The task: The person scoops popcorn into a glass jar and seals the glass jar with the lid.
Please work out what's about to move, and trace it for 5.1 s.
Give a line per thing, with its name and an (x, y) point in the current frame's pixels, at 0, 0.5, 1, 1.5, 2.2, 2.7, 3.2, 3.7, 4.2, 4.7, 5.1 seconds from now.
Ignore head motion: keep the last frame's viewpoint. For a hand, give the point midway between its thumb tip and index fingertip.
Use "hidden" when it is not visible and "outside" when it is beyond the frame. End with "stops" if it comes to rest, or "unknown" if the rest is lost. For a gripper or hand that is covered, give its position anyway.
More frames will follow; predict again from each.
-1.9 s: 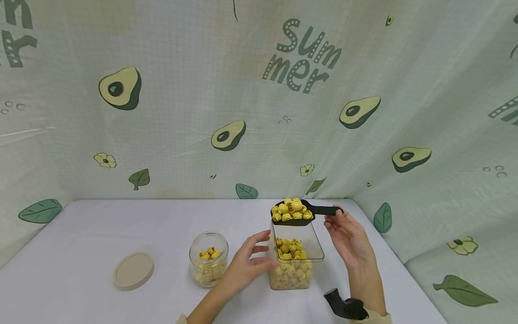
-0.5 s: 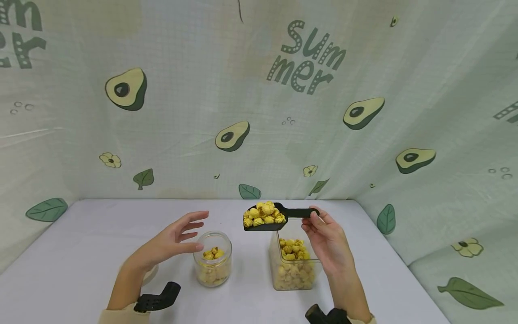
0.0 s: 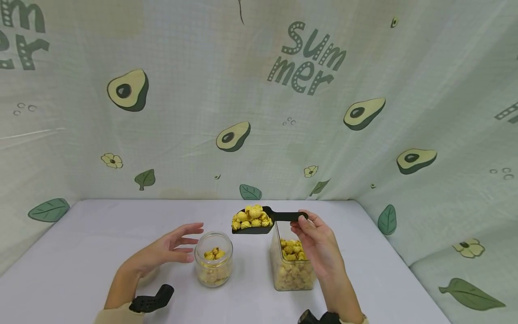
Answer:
black plastic scoop: (267, 219) (259, 223) (256, 225) (253, 228) (251, 230) (252, 229) (252, 229) (254, 229) (264, 226) (281, 219) (289, 216)
left hand: (198, 243) (203, 249) (203, 249) (203, 250) (203, 250) (203, 250) (203, 250) (203, 250) (203, 250) (201, 244) (203, 227)
right hand: (301, 218) (291, 221) (287, 223) (283, 224) (281, 226) (281, 225) (281, 226) (282, 225) (294, 220) (314, 213) (324, 210)

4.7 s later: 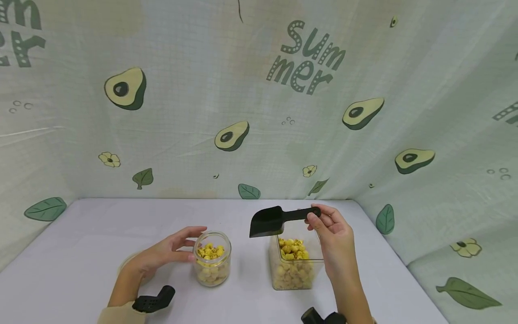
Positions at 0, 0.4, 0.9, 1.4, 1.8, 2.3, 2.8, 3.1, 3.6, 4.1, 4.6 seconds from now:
black plastic scoop: (279, 219) (288, 216) (300, 214) (310, 214) (313, 217) (314, 222) (313, 226) (312, 230) (311, 234) (308, 242) (311, 241)
left hand: (200, 244) (201, 227) (216, 221) (242, 233) (259, 240) (273, 248) (280, 251) stops
right hand: (313, 213) (323, 210) (336, 208) (344, 206) (345, 205) (340, 206) (333, 207) (325, 209) (311, 215) (305, 225) (319, 220)

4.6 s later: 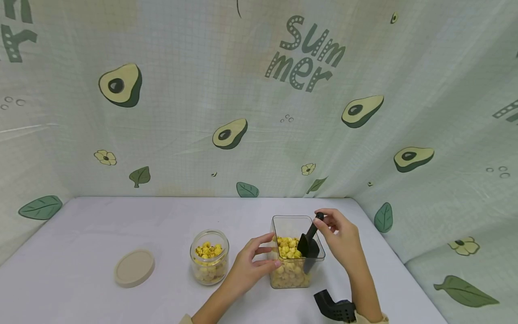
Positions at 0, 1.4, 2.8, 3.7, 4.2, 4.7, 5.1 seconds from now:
black plastic scoop: (310, 240) (308, 245) (300, 246) (300, 239) (300, 233) (300, 230) (300, 228)
right hand: (318, 219) (325, 233) (315, 241) (328, 232) (330, 229) stops

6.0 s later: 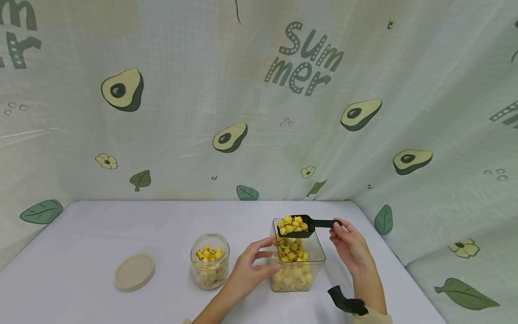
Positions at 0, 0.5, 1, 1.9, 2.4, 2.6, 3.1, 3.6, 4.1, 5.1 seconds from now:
black plastic scoop: (307, 225) (309, 220) (308, 217) (288, 215) (273, 217) (267, 219) (260, 223) (255, 228) stops
left hand: (279, 255) (279, 254) (272, 246) (212, 230) (198, 246) (198, 250) (200, 253) stops
right hand: (338, 226) (342, 222) (341, 219) (323, 217) (308, 219) (301, 220) (293, 223) (287, 227) stops

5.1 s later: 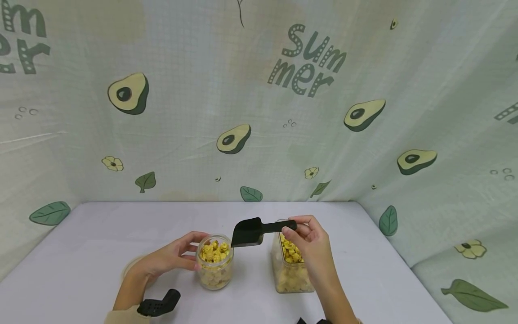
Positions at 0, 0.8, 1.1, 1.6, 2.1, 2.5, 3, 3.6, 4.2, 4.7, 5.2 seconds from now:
black plastic scoop: (259, 230) (282, 220) (292, 217) (312, 215) (317, 224) (313, 233) (310, 237) (310, 241) (307, 243) (302, 245) (301, 241)
left hand: (205, 255) (204, 251) (207, 238) (240, 230) (271, 248) (277, 255) (283, 259) stops
right hand: (288, 228) (315, 218) (326, 215) (346, 211) (338, 214) (326, 219) (319, 223) (319, 226) (320, 226) (315, 230) (317, 226)

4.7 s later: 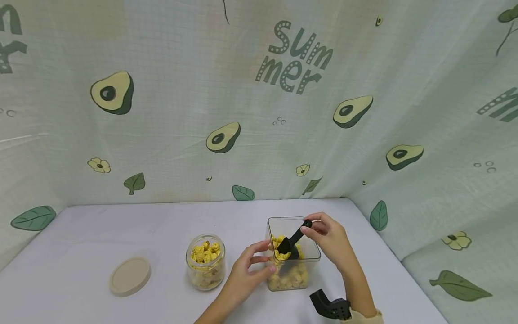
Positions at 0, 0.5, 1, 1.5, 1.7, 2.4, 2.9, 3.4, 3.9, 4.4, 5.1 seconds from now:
black plastic scoop: (292, 242) (292, 238) (291, 234) (295, 230) (296, 229) (299, 226) (301, 223) (303, 217) (299, 212) (273, 214) (248, 224)
left hand: (275, 258) (274, 257) (274, 257) (274, 257) (274, 257) (274, 257) (274, 258) (268, 252) (241, 233) (200, 236) (194, 252)
right hand: (305, 227) (307, 223) (312, 221) (321, 222) (323, 223) (326, 225) (330, 223) (332, 220) (331, 214) (306, 216) (282, 222)

